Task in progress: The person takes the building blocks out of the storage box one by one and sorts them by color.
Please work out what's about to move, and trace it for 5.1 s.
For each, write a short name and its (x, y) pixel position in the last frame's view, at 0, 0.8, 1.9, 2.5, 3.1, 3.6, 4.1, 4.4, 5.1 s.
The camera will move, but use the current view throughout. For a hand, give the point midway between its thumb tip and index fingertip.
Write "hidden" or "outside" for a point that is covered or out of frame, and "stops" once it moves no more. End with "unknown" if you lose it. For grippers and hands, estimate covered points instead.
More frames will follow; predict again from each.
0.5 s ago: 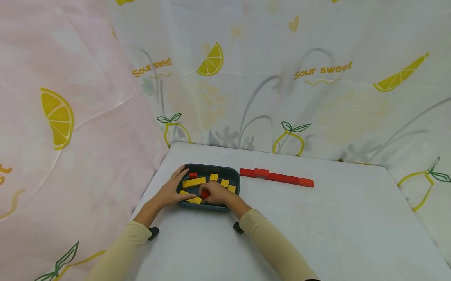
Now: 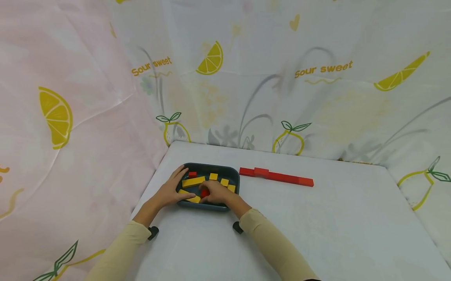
small red cube block: (204, 193) (203, 192) (221, 177) (254, 174) (287, 172) (315, 176) (318, 181) stops
right hand: (194, 196) (193, 197) (212, 179) (246, 176) (281, 174) (309, 177) (313, 184) stops

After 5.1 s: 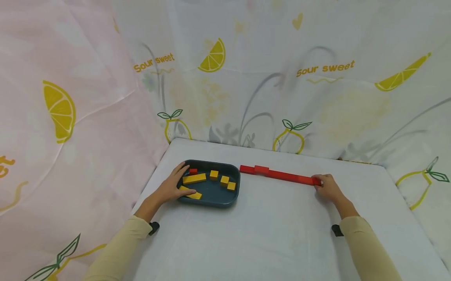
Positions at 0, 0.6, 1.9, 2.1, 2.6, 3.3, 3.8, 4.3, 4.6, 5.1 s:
right hand: (311, 184) (311, 184) (293, 173) (268, 170) (209, 175) (188, 175) (185, 176) (189, 172) (185, 172) (186, 180)

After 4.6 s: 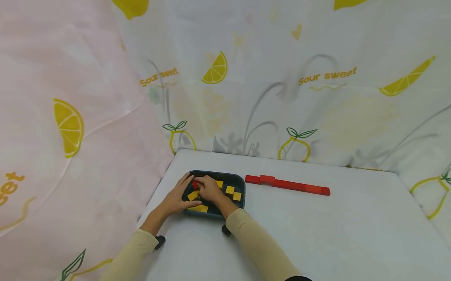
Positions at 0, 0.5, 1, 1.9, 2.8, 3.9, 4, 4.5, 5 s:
small red block: (196, 185) (198, 187) (197, 183) (195, 185) (211, 174) (290, 173) (299, 173) (328, 181) (338, 191)
right hand: (190, 182) (191, 189) (190, 183) (190, 188) (206, 175) (285, 174) (294, 175) (322, 183) (335, 193)

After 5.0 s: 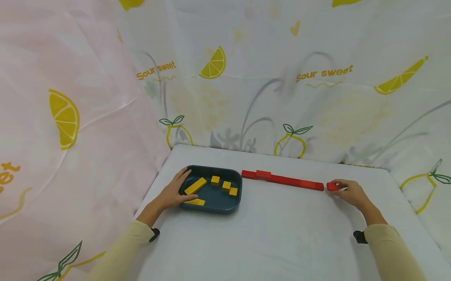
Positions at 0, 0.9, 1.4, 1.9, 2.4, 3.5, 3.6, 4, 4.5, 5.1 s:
right hand: (329, 189) (325, 189) (325, 189) (330, 187) (303, 170) (185, 187) (184, 188) (188, 186) (192, 186) (188, 187)

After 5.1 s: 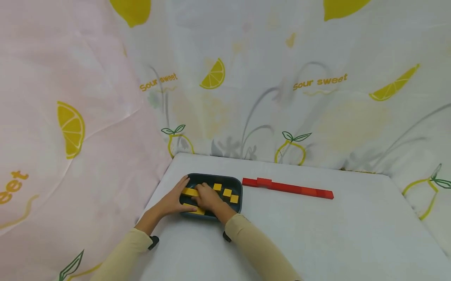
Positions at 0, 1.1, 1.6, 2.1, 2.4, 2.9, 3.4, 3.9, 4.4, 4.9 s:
long yellow block: (192, 192) (190, 192) (195, 190) (223, 181) (244, 179) (251, 193) (251, 197) stops
right hand: (189, 194) (187, 194) (192, 192) (220, 184) (240, 182) (250, 195) (250, 200) stops

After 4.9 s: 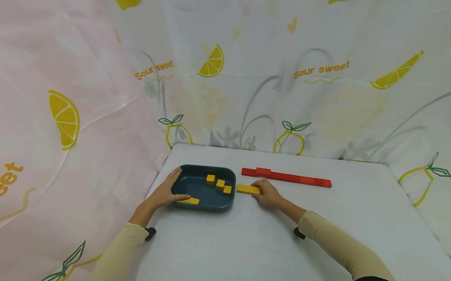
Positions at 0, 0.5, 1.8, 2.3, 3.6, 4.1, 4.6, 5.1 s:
right hand: (248, 192) (248, 192) (247, 192) (249, 187) (196, 187) (191, 194) (186, 200) (188, 200)

